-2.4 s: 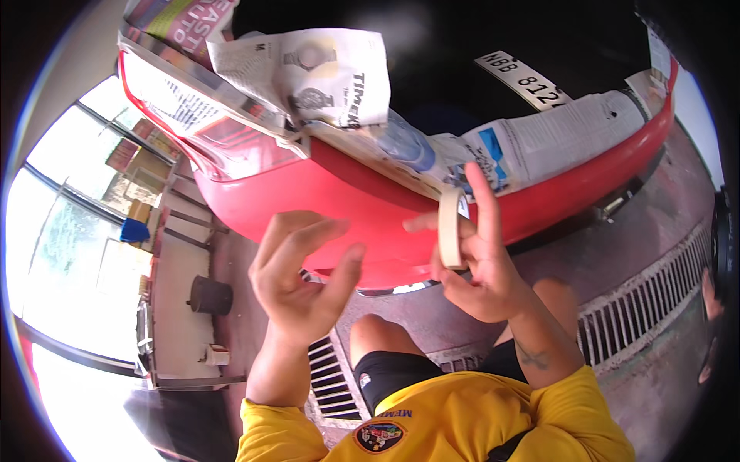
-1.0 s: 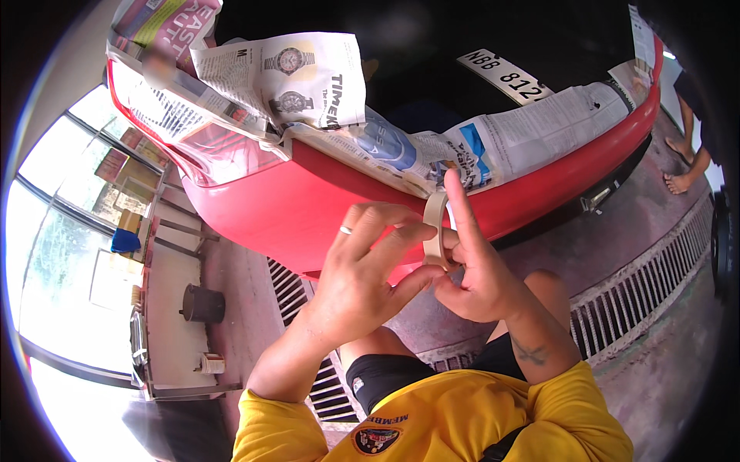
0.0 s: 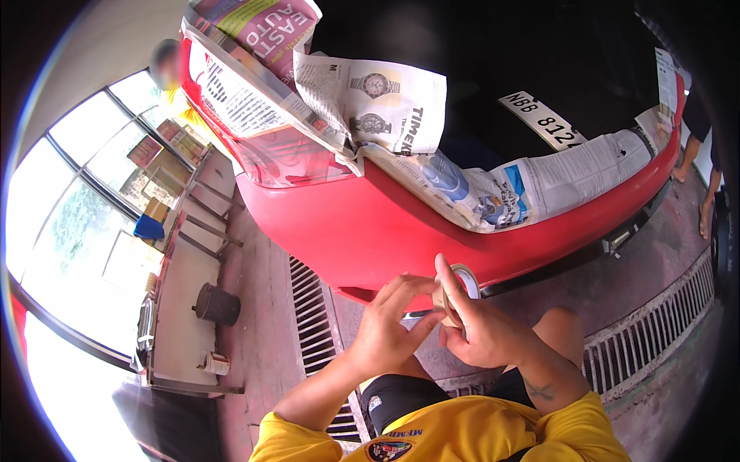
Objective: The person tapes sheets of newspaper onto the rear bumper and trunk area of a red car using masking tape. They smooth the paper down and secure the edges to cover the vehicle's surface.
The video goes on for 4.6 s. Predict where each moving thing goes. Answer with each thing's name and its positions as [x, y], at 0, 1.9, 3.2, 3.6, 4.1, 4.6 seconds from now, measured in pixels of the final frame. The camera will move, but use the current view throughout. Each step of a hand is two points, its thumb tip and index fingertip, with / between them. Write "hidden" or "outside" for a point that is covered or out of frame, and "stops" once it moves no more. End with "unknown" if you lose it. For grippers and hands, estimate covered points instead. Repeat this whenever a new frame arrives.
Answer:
roll of masking tape: [456, 291] [411, 96] [404, 61] [375, 51] [441, 167] [453, 151]
left hand: [438, 319]/[440, 295] [350, 170]/[347, 173] [348, 169]/[342, 171] [339, 168]/[308, 148] [334, 200]/[344, 174] [329, 206]/[337, 170]
right hand: [448, 335]/[440, 256] [372, 150]/[378, 145] [370, 132]/[374, 117] [364, 129]/[364, 112] [379, 170]/[380, 158] [370, 179]/[381, 170]

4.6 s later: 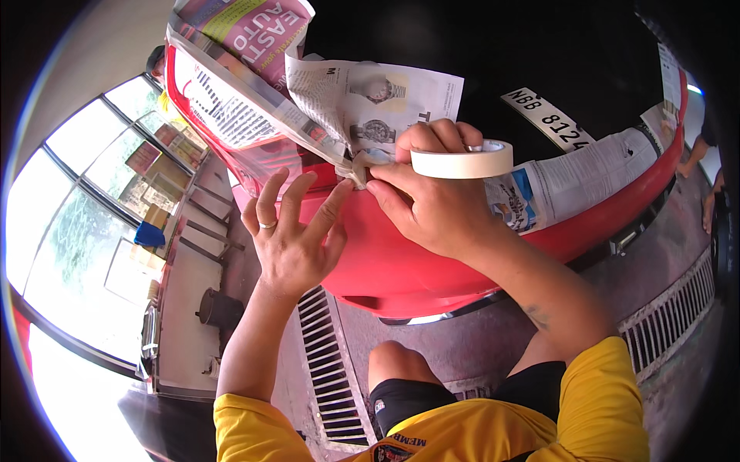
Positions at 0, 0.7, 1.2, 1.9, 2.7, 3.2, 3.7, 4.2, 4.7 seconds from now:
roll of masking tape: [462, 159] [523, 155] [480, 133] [493, 176] [502, 236] [490, 253] [546, 198] [539, 136] [484, 131]
newspaper sheet with watch ad: [377, 106] [378, 109] [384, 120] [396, 108] [396, 108] [396, 108] [396, 108] [403, 133] [403, 135]
short strip of masking tape: hidden hidden hidden hidden hidden hidden [471, 197] [475, 128] [418, 135]
left hand: [331, 218]/[339, 181] [379, 199]/[366, 161] [382, 126]/[384, 101] [480, 222]/[480, 170] [470, 256]/[473, 235] [463, 278]/[447, 270] [453, 216]/[437, 227] [410, 166]/[407, 146] [411, 144]/[411, 126]
right hand: [375, 191]/[385, 181] [435, 155]/[452, 147] [410, 136]/[418, 141] [489, 223]/[540, 129] [489, 278]/[490, 238] [491, 288]/[495, 231] [498, 198]/[497, 181] [475, 125]/[472, 132] [418, 147]/[424, 147]

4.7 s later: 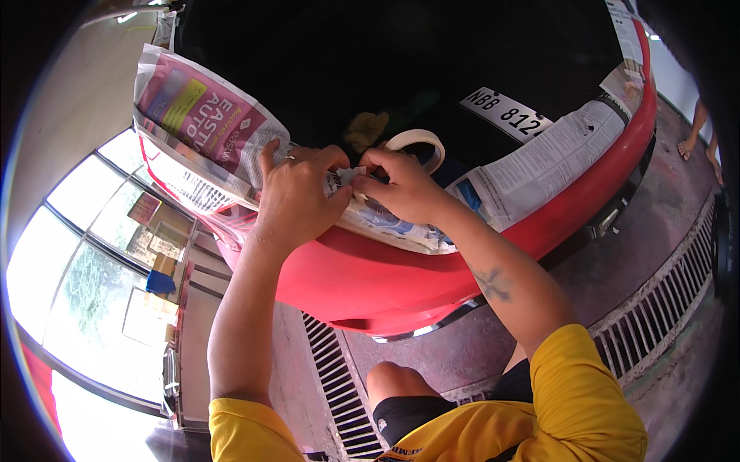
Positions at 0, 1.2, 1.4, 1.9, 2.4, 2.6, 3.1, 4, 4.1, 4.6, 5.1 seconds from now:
roll of masking tape: [414, 154] [385, 213] [383, 218] [373, 241] [310, 230] [169, 190] [94, 114] [175, 29] [177, 33] [154, 28] [181, 56]
newspaper sheet with watch ad: [333, 180] [306, 177] stops
newspaper sheet with pink ad: [202, 113] [202, 113] [202, 113] [202, 113] [202, 113] [202, 113] [202, 113] [211, 105] [216, 108] [231, 125] [218, 153]
strip of masking tape: hidden hidden hidden hidden hidden hidden [41, 176] [164, 35] [163, 58] [139, 62] [160, 98]
left hand: [343, 186]/[341, 169] [384, 254]/[369, 214] [378, 263]/[363, 227] [357, 268]/[350, 244] [303, 262]/[295, 250] [177, 243]/[179, 235] [56, 210]/[51, 224] [150, 119]/[151, 102] [154, 119]/[156, 105] [170, 119]/[169, 108] [171, 115]/[163, 107]
right hand: [354, 185]/[362, 182] [397, 255]/[381, 158] [388, 264]/[354, 185] [374, 279]/[333, 203] [308, 295]/[281, 182] [138, 234]/[144, 137] [127, 30]/[137, 15] [179, 66]/[180, 36] [180, 78]/[174, 51] [147, 64]/[157, 60] [162, 98]/[175, 91]

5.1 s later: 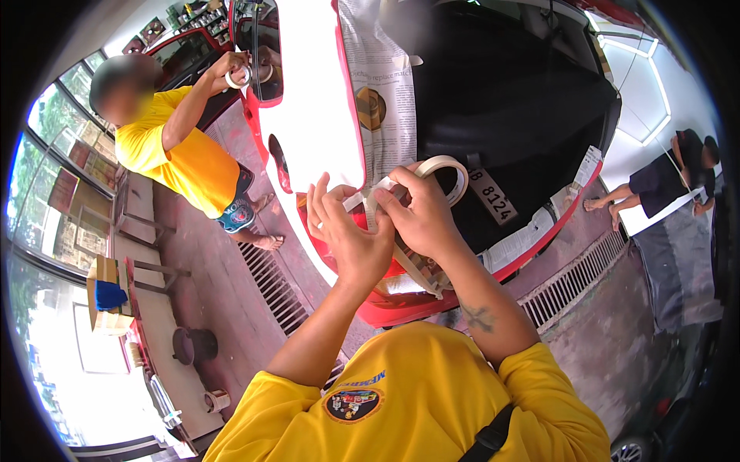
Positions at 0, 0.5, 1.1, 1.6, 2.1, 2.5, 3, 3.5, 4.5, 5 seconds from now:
roll of masking tape: [439, 182] [440, 183] [451, 185] [499, 237] [476, 301] [466, 282] [457, 265] [449, 298] [427, 375] [400, 396]
newspaper sheet with pink ad: [410, 256] [413, 257] [407, 249] [415, 229] [415, 229] [418, 226] [407, 226] [416, 237] [426, 227] [426, 227]
strip of masking tape: [377, 194] [375, 188] [373, 197] [359, 199] hidden hidden hidden hidden hidden hidden
left hand: [375, 212]/[352, 190] [374, 216]/[367, 208] [376, 216]/[366, 204] [384, 243]/[370, 209] [384, 255]/[387, 230] [401, 280]/[407, 252] [398, 273]/[411, 232] [403, 273]/[419, 235] [406, 392]/[406, 376] [379, 408]/[377, 395]
right hand: [378, 194]/[391, 190] [373, 195]/[388, 191] [381, 181]/[411, 174] [443, 237]/[462, 232] [428, 299]/[443, 278] [411, 283]/[431, 256] [411, 261]/[429, 238] [482, 308]/[495, 281] [403, 392]/[417, 365] [381, 413]/[383, 389]

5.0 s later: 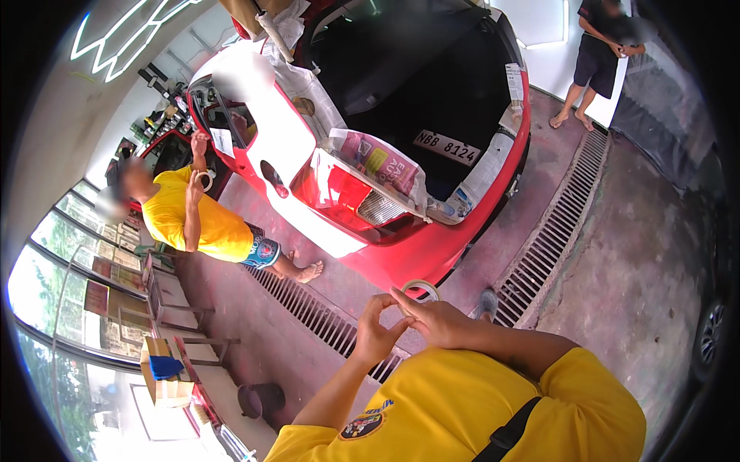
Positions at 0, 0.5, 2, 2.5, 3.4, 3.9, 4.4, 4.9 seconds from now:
roll of masking tape: [419, 296] [409, 300] [410, 284] [414, 168] [396, 183] [394, 183] [393, 181] [423, 192]
strip of masking tape: hidden hidden [396, 298] [379, 171] [361, 178] hidden hidden hidden
left hand: [409, 320]/[398, 302] [390, 314]/[387, 312] [386, 304]/[380, 308] [371, 165]/[367, 161] [356, 169]/[350, 165] [347, 170]/[344, 165] [343, 164]/[342, 151] [377, 203]/[372, 179]
right hand: [413, 325]/[395, 286] [410, 332]/[382, 299] [409, 269]/[406, 251] [385, 176]/[381, 184] [364, 179]/[371, 189] [359, 184]/[367, 193] [355, 189]/[361, 178] [384, 212]/[390, 190]

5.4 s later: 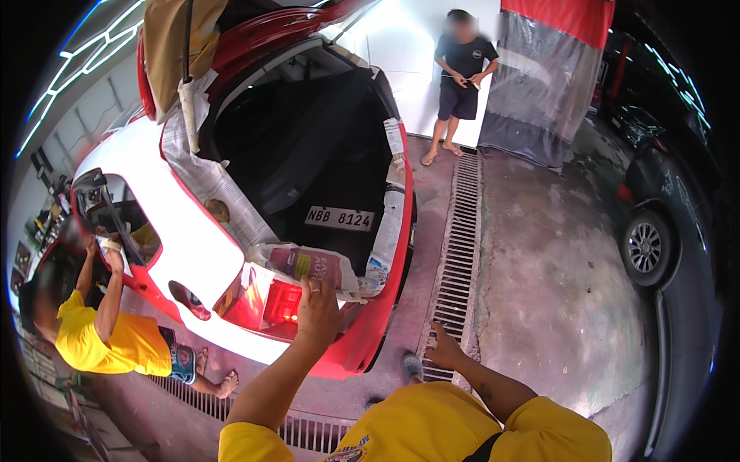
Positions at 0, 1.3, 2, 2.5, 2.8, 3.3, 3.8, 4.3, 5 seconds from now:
roll of masking tape: [432, 340] [357, 373] [439, 348] [424, 308] [394, 278] [368, 261] [341, 267] [327, 267] [331, 275]
newspaper sheet with pink ad: [302, 264] [302, 264] [302, 264] [302, 264] [302, 264] [306, 266] [304, 297] [302, 296] [293, 307]
strip of masking tape: hidden hidden hidden [404, 326] [361, 288] [337, 241] [316, 261] [301, 285] hidden
left hand: [343, 309]/[327, 284] [366, 389]/[347, 378] [431, 359]/[426, 355] [393, 331]/[388, 337] [352, 295]/[346, 295] [321, 293]/[325, 267] [327, 293]/[308, 274] [329, 291]/[303, 273] [320, 294]/[293, 274]
right hand: [423, 350]/[433, 325] [369, 391]/[355, 383] [452, 360]/[442, 358] [411, 306]/[404, 297] [387, 266]/[375, 271] [344, 272]/[345, 254] [328, 279]/[324, 269] [301, 279]/[310, 289] [304, 285]/[306, 288]

